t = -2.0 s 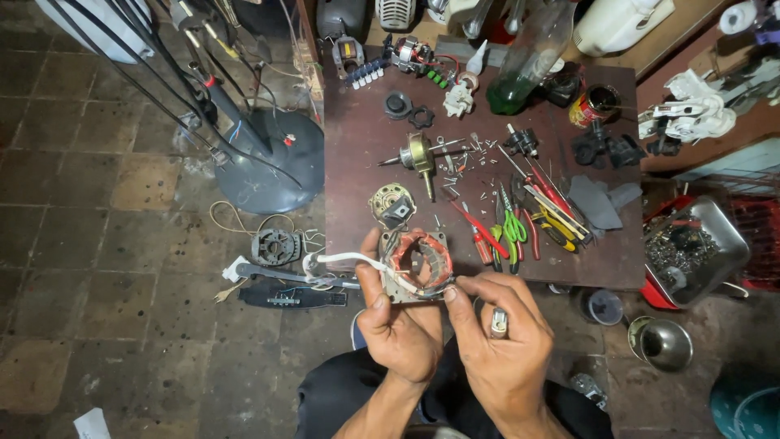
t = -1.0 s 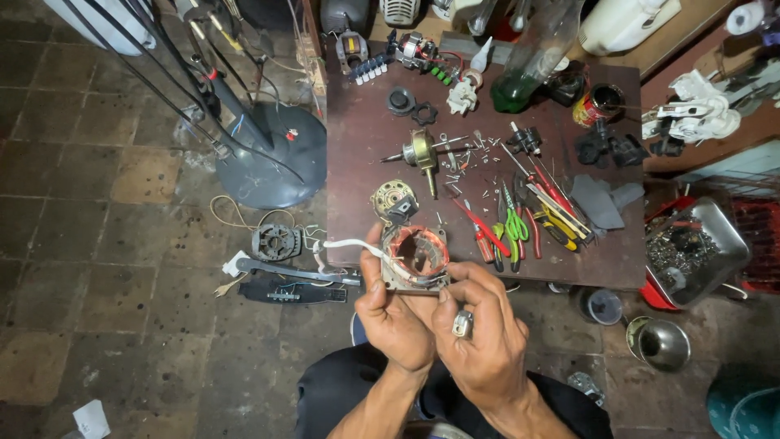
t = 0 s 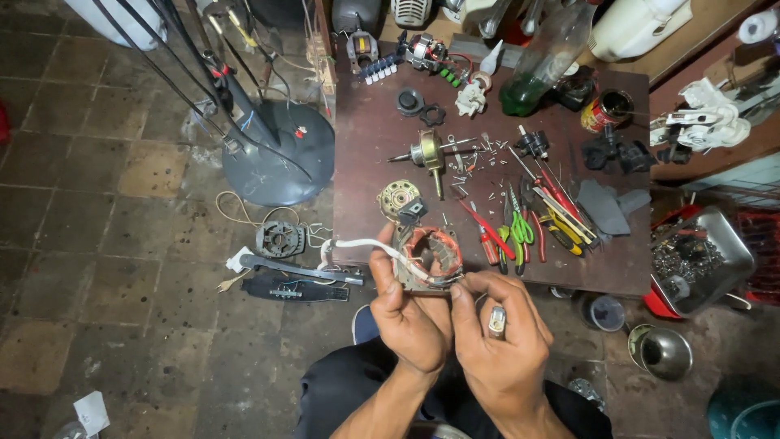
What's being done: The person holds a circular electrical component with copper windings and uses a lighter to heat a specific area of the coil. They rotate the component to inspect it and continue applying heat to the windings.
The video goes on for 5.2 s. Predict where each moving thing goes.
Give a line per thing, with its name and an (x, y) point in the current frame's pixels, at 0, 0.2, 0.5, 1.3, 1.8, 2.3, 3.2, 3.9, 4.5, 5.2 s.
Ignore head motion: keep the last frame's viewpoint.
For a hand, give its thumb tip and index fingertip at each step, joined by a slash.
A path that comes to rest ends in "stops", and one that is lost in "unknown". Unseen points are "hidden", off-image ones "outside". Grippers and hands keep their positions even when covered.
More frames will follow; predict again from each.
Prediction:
motor stator with copper windings and white lead: (429, 257) (429, 261) (430, 257) (428, 255) (431, 255) (430, 254) (430, 258) (448, 249) (458, 245) (463, 246)
orange lighter: (497, 321) (498, 313) (495, 310) (485, 319) (475, 327) (468, 334) (466, 342) (527, 293) (542, 286) (545, 288)
left hand: (396, 284)/(389, 225) (400, 289)/(384, 231) (401, 282)/(387, 231) (394, 276)/(394, 229) (405, 273)/(395, 231) (410, 275)/(397, 225) (407, 277)/(396, 226) (445, 270)/(408, 230) (478, 278)/(419, 219) (484, 280)/(428, 221)
right hand: (462, 288)/(470, 285) (462, 292)/(465, 286) (465, 287)/(462, 278) (451, 295)/(454, 285) (450, 300)/(450, 294) (454, 306)/(457, 293) (451, 308)/(452, 303) (490, 265)/(498, 259) (499, 264)/(504, 257) (508, 259)/(500, 255)

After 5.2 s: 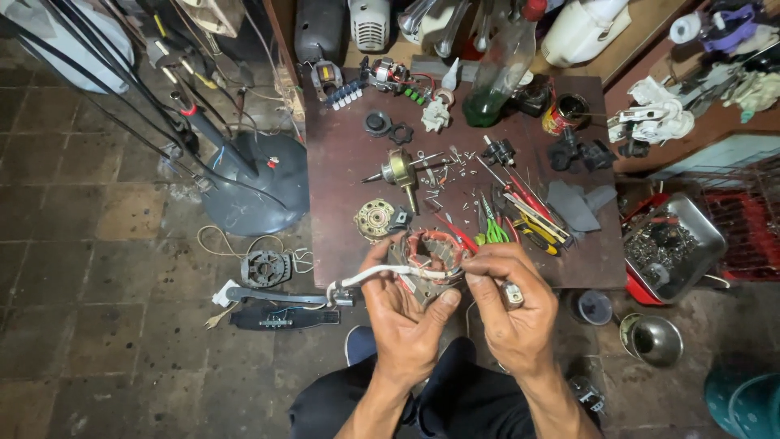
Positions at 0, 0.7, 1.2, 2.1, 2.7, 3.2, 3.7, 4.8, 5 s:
motor stator with copper windings and white lead: (430, 261) (429, 261) (422, 270) (388, 264) (420, 265) (411, 276) (410, 264) stops
orange lighter: (512, 294) (525, 296) (515, 286) (483, 287) (507, 260) (505, 284) (492, 294) (466, 285) (460, 287)
left hand: (451, 293)/(395, 241) (455, 297)/(391, 246) (455, 304)/(376, 277) (429, 291)/(343, 272) (435, 297)/(373, 252) (416, 281)/(382, 245) (402, 286)/(373, 238) (449, 304)/(378, 227) (447, 297)/(380, 226)
right hand: (474, 269)/(467, 266) (477, 274)/(487, 277) (476, 272)/(481, 246) (484, 270)/(476, 243) (484, 269)/(501, 237) (471, 291)/(490, 250) (455, 294)/(472, 260) (475, 295)/(459, 267) (472, 294)/(456, 269)

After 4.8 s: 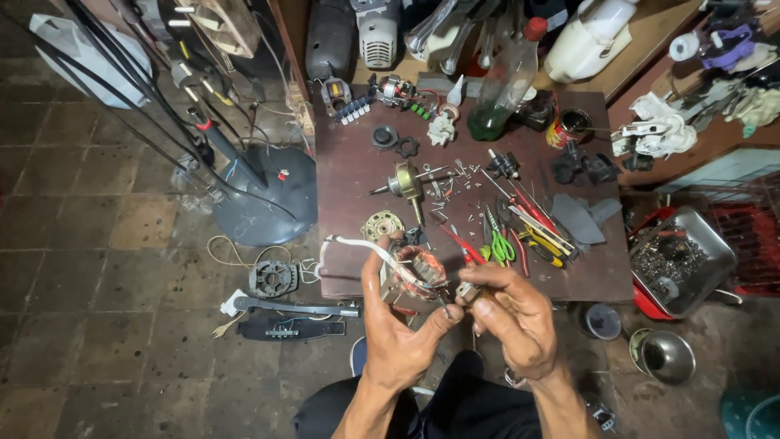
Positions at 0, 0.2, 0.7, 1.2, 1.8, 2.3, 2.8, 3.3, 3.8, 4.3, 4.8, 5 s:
orange lighter: (473, 295) (467, 296) (464, 294) (462, 291) (465, 293) (463, 297) (459, 296) (458, 292) (456, 291) (461, 287) (506, 312) (500, 309)
left hand: (456, 312)/(387, 237) (454, 306)/(389, 236) (449, 299)/(382, 237) (452, 296)/(391, 237) (454, 302)/(388, 236) (450, 302)/(385, 235) (451, 300)/(384, 235) (453, 299)/(384, 238) (452, 298)/(383, 236) (456, 300)/(383, 236) (449, 303)/(389, 228) (431, 290)/(385, 232)
right hand: (482, 305)/(466, 277) (478, 304)/(462, 279) (476, 300)/(459, 281) (474, 293)/(457, 282) (480, 289)/(467, 285) (472, 290)/(470, 288) (469, 289)/(465, 287) (471, 290)/(464, 285) (470, 289)/(464, 284) (477, 281)/(469, 273) (458, 296)/(462, 286) (461, 291)/(461, 289)

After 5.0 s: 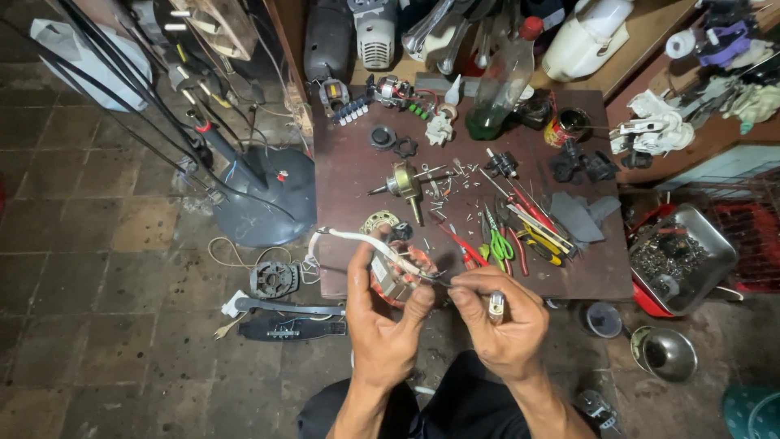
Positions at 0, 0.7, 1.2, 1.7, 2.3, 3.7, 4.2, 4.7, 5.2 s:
motor stator with copper windings and white lead: (403, 274) (387, 268) (407, 279) (406, 283) (407, 280) (369, 242) (372, 248) (378, 258) (385, 257)
orange lighter: (496, 307) (512, 314) (488, 336) (479, 329) (508, 299) (447, 252) stops
cream-handled utility knife: (540, 227) (540, 227) (540, 227) (540, 227) (540, 227) (525, 215) (508, 216) (422, 293) (418, 294)
left hand: (426, 288)/(380, 232) (398, 300)/(357, 230) (451, 328)/(381, 252) (447, 337)/(386, 250) (439, 327)/(374, 235) (368, 268)/(335, 227) (379, 275)/(337, 235) (389, 288)/(347, 244) (398, 288)/(352, 246)
right hand: (456, 289)/(457, 287) (471, 297)/(485, 289) (446, 317)/(496, 306) (446, 319)/(494, 313) (480, 285)/(508, 273) (536, 224)/(531, 218) (500, 224)/(504, 201) (423, 309)/(421, 277) (420, 309)/(419, 278)

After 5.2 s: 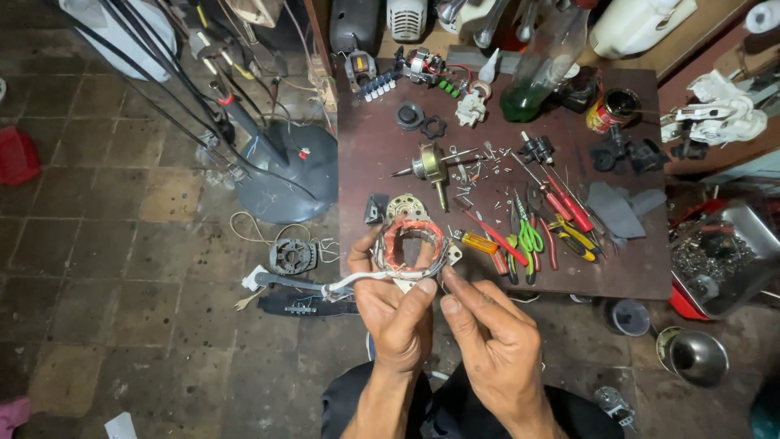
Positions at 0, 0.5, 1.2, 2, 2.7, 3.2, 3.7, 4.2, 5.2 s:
cream-handled utility knife: (446, 289) hidden hidden hidden hidden hidden hidden hidden (462, 286)
left hand: (426, 283)/(378, 234) (429, 282)/(380, 242) (418, 283)/(374, 247) (420, 283)/(372, 244) (419, 284)/(372, 245) (422, 285)/(373, 249) (426, 287)/(372, 254) (433, 288)/(378, 257) (421, 286)/(365, 257)

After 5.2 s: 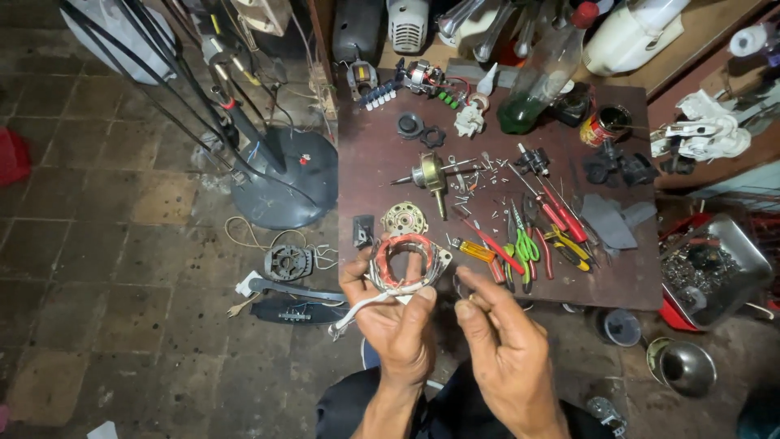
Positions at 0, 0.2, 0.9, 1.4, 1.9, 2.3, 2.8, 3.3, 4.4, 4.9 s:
motor stator with copper windings and white lead: (406, 265) (407, 264) (412, 264) (421, 265) (426, 266) (424, 265) (446, 269) (456, 274) (446, 277) (443, 271)
cream-handled utility knife: (463, 293) (465, 301) (462, 300) (465, 292) (471, 289) (471, 289) (531, 336) (525, 326) (609, 310) (590, 318)
left hand: (423, 292)/(368, 263) (428, 293)/(372, 263) (431, 293)/(376, 266) (441, 296)/(384, 268) (444, 296)/(387, 268) (442, 296)/(387, 267) (459, 299)/(407, 261) (470, 308)/(420, 266) (460, 310)/(408, 273) (450, 308)/(405, 261)
right hand: (463, 309)/(462, 273) (457, 313)/(454, 278) (454, 310)/(452, 277) (465, 304)/(462, 276) (472, 304)/(471, 275) (472, 304)/(465, 274) (484, 300)/(502, 276) (491, 297)/(520, 288) (556, 292)/(578, 293) (547, 293)/(543, 287)

